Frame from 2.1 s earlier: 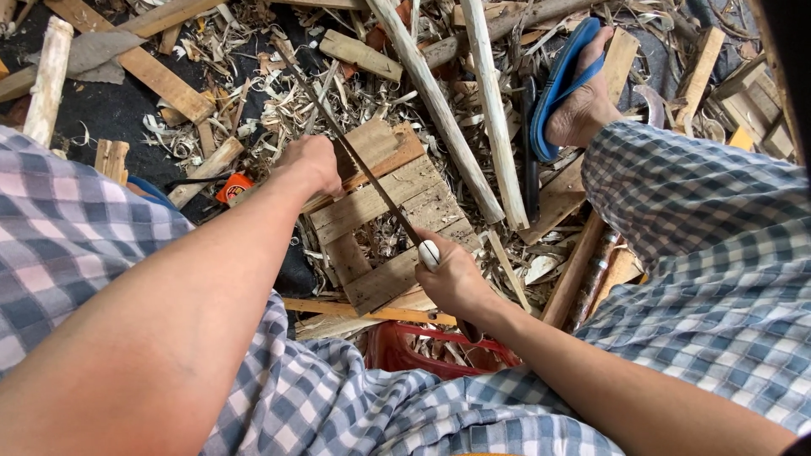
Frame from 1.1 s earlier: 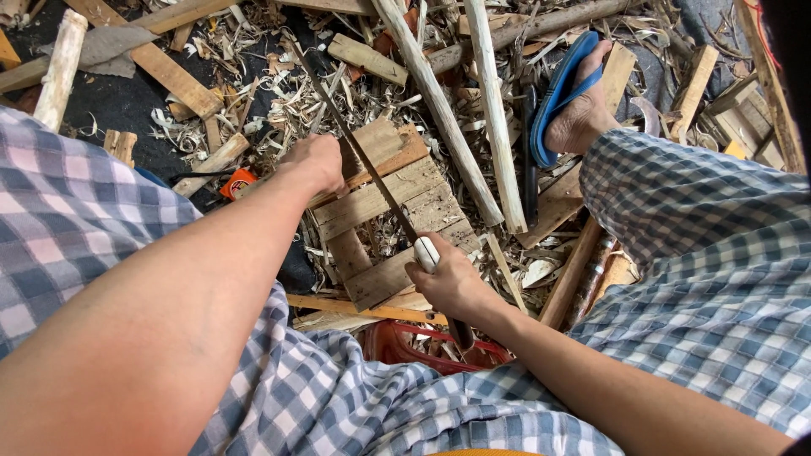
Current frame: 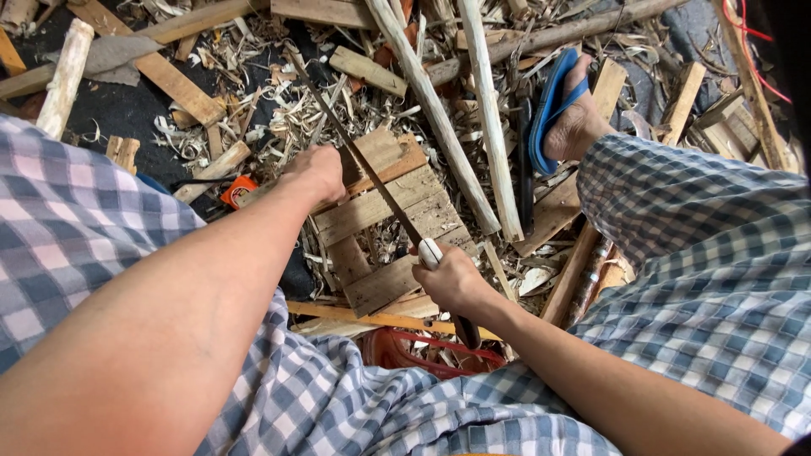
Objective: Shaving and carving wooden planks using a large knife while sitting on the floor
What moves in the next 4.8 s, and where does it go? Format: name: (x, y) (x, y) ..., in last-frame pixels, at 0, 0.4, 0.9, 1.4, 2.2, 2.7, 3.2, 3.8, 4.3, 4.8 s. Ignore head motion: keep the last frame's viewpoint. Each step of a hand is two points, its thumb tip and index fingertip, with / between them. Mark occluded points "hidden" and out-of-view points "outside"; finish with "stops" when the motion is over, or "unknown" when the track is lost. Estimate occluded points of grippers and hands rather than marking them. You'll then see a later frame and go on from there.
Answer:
hand saw with white and black handle: (385, 196) (385, 197) (384, 196) (396, 194) (396, 195) (393, 190) (391, 190) (388, 186) (396, 217) (373, 188)
right hand: (406, 280)/(414, 276) (410, 280)/(412, 275) (416, 279)/(412, 271) (430, 276)/(428, 272) (428, 274)/(432, 271) (425, 266)/(428, 268) (419, 260)/(422, 243) (422, 254)/(416, 226) (435, 285)/(430, 253) (395, 251)/(390, 223)

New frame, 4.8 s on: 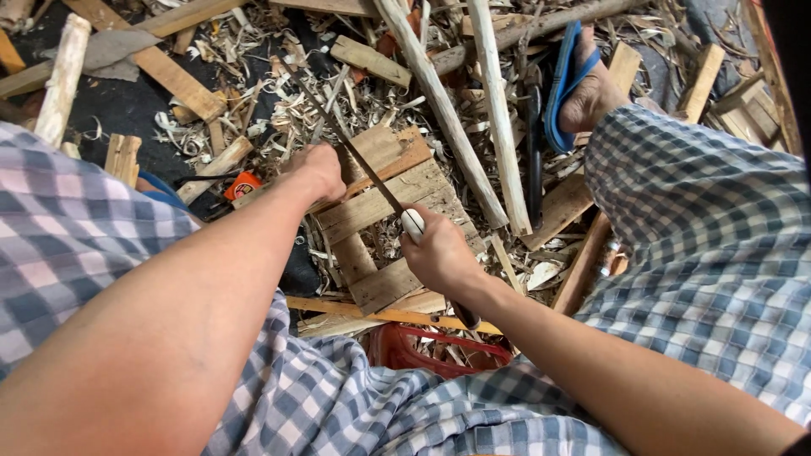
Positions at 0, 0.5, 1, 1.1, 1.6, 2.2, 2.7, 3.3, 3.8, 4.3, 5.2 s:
hand saw with white and black handle: (374, 179) (372, 175) (403, 221) (409, 229) (374, 184) (380, 194) (382, 158) (399, 215) (401, 218) (404, 221) (393, 192)
left hand: (332, 191)/(319, 170) (331, 188)/(319, 170) (323, 196)/(313, 176) (315, 196)/(313, 187) (330, 193)/(316, 165) (333, 196)/(325, 169) (325, 193)/(319, 176) (334, 209)/(314, 178) (335, 209)/(314, 174) (340, 205)/(314, 164) (340, 198)/(318, 159)
right hand: (398, 243)/(393, 214) (397, 238)/(390, 212) (450, 295)/(441, 255) (449, 303)/(447, 256) (408, 247)/(397, 218) (412, 258)/(403, 229) (408, 233)/(406, 201) (447, 292)/(436, 257) (443, 289)/(431, 252) (447, 290)/(437, 252) (439, 259)/(426, 229)

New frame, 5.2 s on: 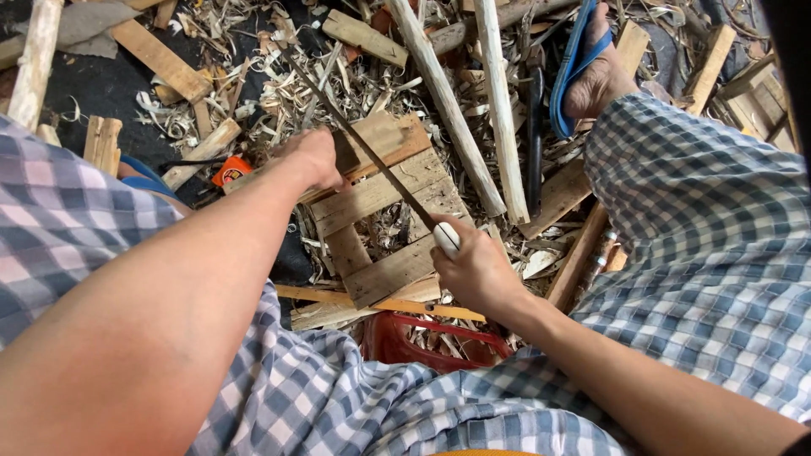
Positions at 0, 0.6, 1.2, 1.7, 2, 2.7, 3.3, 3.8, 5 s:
hand saw with white and black handle: (394, 182) (377, 177) (383, 196) (377, 177) (376, 183) (380, 174) (400, 211) (408, 218) (369, 173)
right hand: (439, 251)/(426, 221) (402, 240)/(394, 211) (415, 260)/(403, 231) (406, 242)/(394, 219) (408, 244)/(399, 220) (411, 244)/(401, 214) (435, 278)/(421, 244) (444, 288)/(430, 252) (403, 241)/(394, 214)

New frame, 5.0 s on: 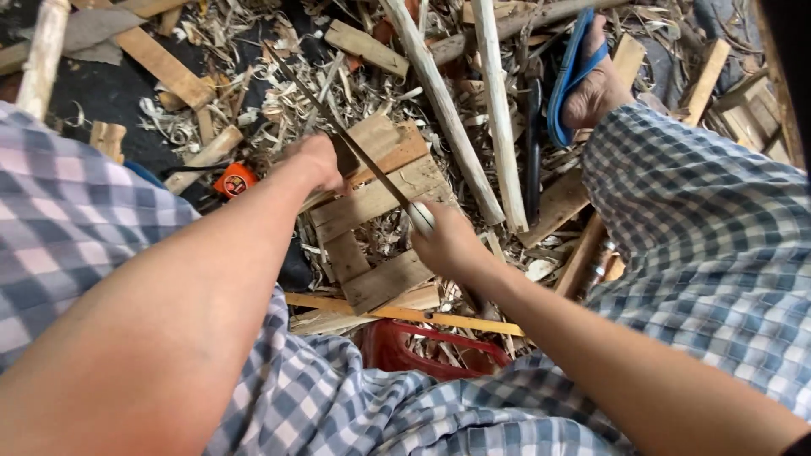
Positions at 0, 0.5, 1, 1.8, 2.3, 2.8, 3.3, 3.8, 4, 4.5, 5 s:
hand saw with white and black handle: (379, 175) (383, 182) (387, 181) (410, 211) (410, 217) (393, 186) (377, 150) (409, 209) (416, 221) (391, 184) (376, 163)
left hand: (344, 188)/(322, 158) (338, 187)/(318, 156) (346, 191)/(327, 159) (327, 184)/(315, 161) (330, 186)/(313, 157) (341, 187)/(324, 161) (348, 190)/(329, 164) (350, 201)/(323, 163) (349, 199)/(322, 163) (343, 186)/(328, 163) (346, 188)/(330, 163)
right hand: (411, 242)/(402, 216) (412, 245)/(401, 214) (416, 249)/(411, 222) (455, 280)/(436, 247) (444, 286)/(432, 253) (419, 259)/(414, 232) (397, 208)/(398, 197) (459, 286)/(445, 253) (464, 296)/(450, 262) (423, 251)/(413, 222) (393, 214)/(384, 190)

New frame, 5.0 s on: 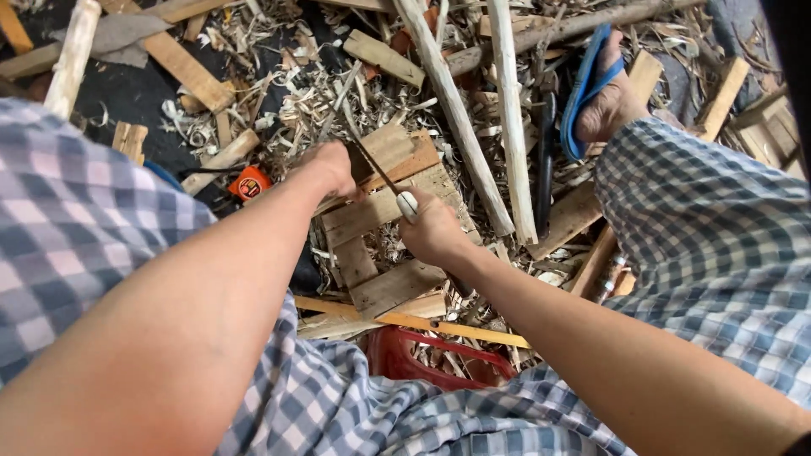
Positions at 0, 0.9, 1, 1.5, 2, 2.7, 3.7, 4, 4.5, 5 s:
hand saw with white and black handle: (379, 170) (374, 167) (373, 164) (376, 168) (365, 162) (378, 178) (385, 203) (404, 224) stops
short pale wooden plank: (352, 160) (328, 169) (326, 168) (325, 171) (318, 172) (322, 181) (316, 191) stops
left hand: (350, 193)/(334, 169) (329, 137)/(322, 155) (328, 136)/(323, 156) (327, 131)/(319, 149) (278, 156)/(285, 158) (320, 149)/(324, 170) (314, 152)/(320, 174) (314, 154)/(320, 177) (317, 153)/(320, 178) (315, 149)/(315, 174)
right hand: (395, 221)/(386, 197) (396, 219)/(387, 194) (396, 219)/(387, 194) (396, 221)/(385, 187) (388, 217)/(380, 190) (402, 238)/(396, 215) (414, 265)/(402, 231) (442, 291)/(427, 256) (433, 296)/(417, 256) (432, 290)/(424, 257)

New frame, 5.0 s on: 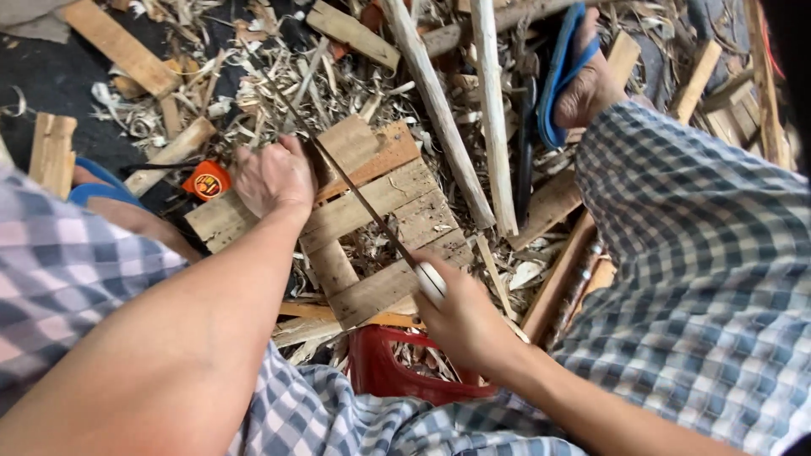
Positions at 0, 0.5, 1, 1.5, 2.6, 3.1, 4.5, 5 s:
hand saw with white and black handle: (380, 222) (381, 219) (372, 210) (354, 174) (385, 237) (378, 212) (341, 169) (340, 167)
left hand: (284, 136)/(285, 163) (287, 133)/(288, 155) (283, 137)/(286, 160) (303, 137)/(294, 155) (278, 132)/(291, 168) (275, 127)/(284, 154) (282, 138)/(289, 160) (283, 133)/(289, 156)
right hand: (413, 289)/(404, 254) (414, 288)/(406, 252) (401, 279)/(390, 247) (377, 240)/(368, 215) (426, 309)/(412, 271) (417, 285)/(396, 239) (366, 227)/(358, 198) (369, 227)/(358, 200)

